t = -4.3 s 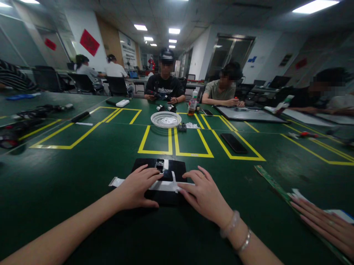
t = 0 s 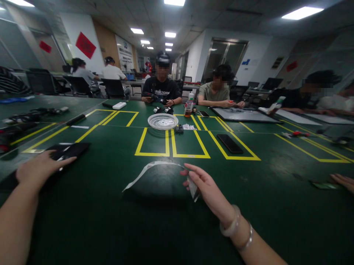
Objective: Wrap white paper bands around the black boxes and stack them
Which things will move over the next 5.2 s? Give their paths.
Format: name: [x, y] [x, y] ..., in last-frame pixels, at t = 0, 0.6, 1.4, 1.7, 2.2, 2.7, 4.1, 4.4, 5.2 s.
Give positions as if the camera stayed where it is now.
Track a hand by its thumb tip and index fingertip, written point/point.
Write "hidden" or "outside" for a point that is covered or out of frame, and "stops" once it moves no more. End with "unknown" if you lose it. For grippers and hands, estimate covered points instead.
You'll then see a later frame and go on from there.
flat glossy black box: [54, 160] [155, 181] [154, 181] [154, 181] [154, 182] [149, 173] [31, 163] [27, 168] [27, 168]
white flat ribbon band: [163, 163] [207, 157] [155, 187] [155, 188] [153, 188] [146, 179] [47, 161] [53, 156] [153, 187]
left hand: [77, 159]/[74, 165] [153, 202]/[160, 175] [156, 195]/[160, 192] [152, 194]/[156, 193] [154, 207]/[161, 177] [147, 195]/[154, 168] [67, 160]/[45, 173] [70, 156]/[61, 162] [143, 189]/[155, 180]
right hand: [189, 171]/[184, 164] [209, 160]/[206, 153] [181, 192]/[172, 188] [179, 195]/[171, 187] [180, 191]/[172, 179] [185, 183]/[177, 175] [183, 188]/[175, 182] [183, 188]/[175, 182] [176, 203]/[174, 191]

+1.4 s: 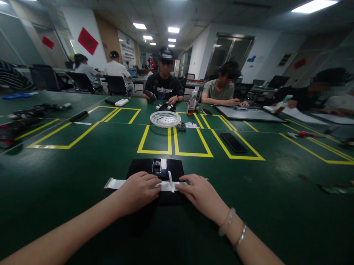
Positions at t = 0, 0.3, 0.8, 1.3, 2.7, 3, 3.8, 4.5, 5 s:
flat glossy black box: [157, 180] [157, 180] [157, 180] [152, 171] [34, 158] [30, 163] [30, 163] [35, 158] [92, 168]
white flat ribbon band: [158, 185] [158, 186] [156, 186] [149, 177] [51, 157] [56, 152] [156, 185] [156, 184] [167, 163]
left hand: [158, 193]/[162, 190] [154, 192]/[159, 191] [157, 204]/[164, 175] [150, 193]/[156, 166] [70, 156]/[48, 168] [73, 152]/[64, 158] [146, 187]/[158, 178] [70, 156]/[65, 169] unknown
right hand: [184, 191]/[175, 187] [182, 193]/[174, 186] [183, 190]/[175, 178] [188, 182]/[180, 173] [186, 187]/[178, 180] [186, 187]/[178, 181] [179, 202]/[177, 190] [182, 197]/[174, 189] [188, 179]/[183, 169]

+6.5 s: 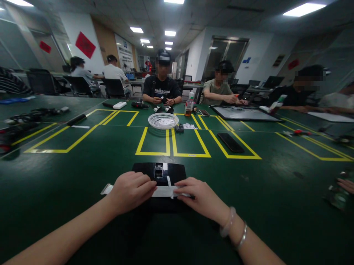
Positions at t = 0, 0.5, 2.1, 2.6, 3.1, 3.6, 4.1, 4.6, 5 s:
flat glossy black box: [158, 183] [158, 183] [46, 157] [40, 161] [32, 167] [32, 167] [32, 167] [35, 163] [69, 156]
white flat ribbon band: [155, 191] [156, 192] [52, 158] [85, 166] [118, 173] [154, 181] [159, 180] [158, 179] [165, 164]
left hand: [154, 187]/[154, 185] [153, 195]/[156, 191] [69, 156]/[51, 162] unknown
right hand: [180, 196]/[173, 192] [180, 202]/[174, 197] [191, 184]/[182, 182] [195, 185]/[191, 194] [189, 184]/[187, 188] [181, 197]/[171, 178] [181, 194]/[173, 181] [181, 193]/[173, 181] [186, 178]/[181, 166]

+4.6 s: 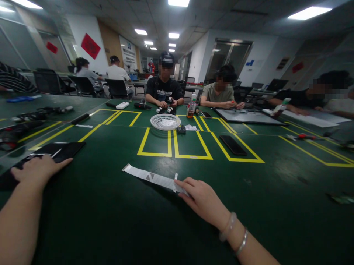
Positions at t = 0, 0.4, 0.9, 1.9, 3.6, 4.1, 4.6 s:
flat glossy black box: [41, 160] [73, 155] [154, 177] [160, 184] [67, 149] [54, 155] [39, 162]
white flat ribbon band: [159, 180] [167, 165] [194, 137] [158, 192] [72, 152] [66, 154] [59, 157]
left hand: [75, 158]/[56, 168] [86, 156]/[73, 155] [148, 195]/[154, 169] [156, 191]/[157, 189] [91, 148]/[72, 147] unknown
right hand: [182, 194]/[174, 182] [188, 180]/[183, 168] [207, 165]/[203, 154] [181, 198]/[175, 195] [185, 188]/[180, 187] stops

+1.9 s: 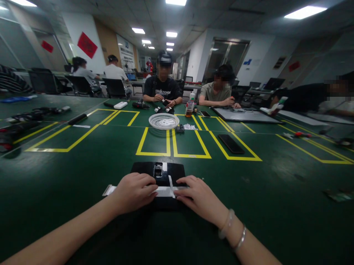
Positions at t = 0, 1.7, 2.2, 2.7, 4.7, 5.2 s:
flat glossy black box: [158, 183] [65, 149] [51, 156] [35, 163] [40, 161] [76, 154]
white flat ribbon band: [157, 191] [69, 152] [63, 155] [56, 158] [156, 178] [172, 150]
left hand: [155, 191]/[156, 188] [89, 148]/[69, 148] unknown
right hand: [180, 197]/[173, 194] [184, 187]/[179, 186] [184, 188]/[179, 187] [183, 189]/[179, 187] [181, 194]/[173, 178] [199, 167]/[192, 160]

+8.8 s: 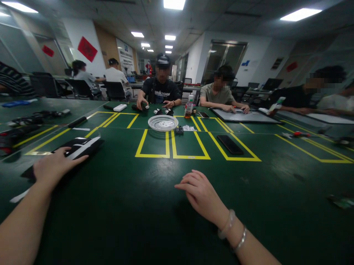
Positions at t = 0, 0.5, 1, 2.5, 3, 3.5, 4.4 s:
flat glossy black box: [64, 155] [55, 159] [42, 166] [42, 166] [45, 164] [60, 158] [157, 181]
white flat ribbon band: [67, 158] hidden hidden [170, 152] [191, 148] [200, 155] [183, 135]
right hand: [189, 188]/[175, 187] [188, 190]/[175, 189] [187, 190]/[174, 189] [195, 168]/[189, 163] [199, 165]/[194, 162] [204, 163]/[199, 159] [190, 172]/[186, 161]

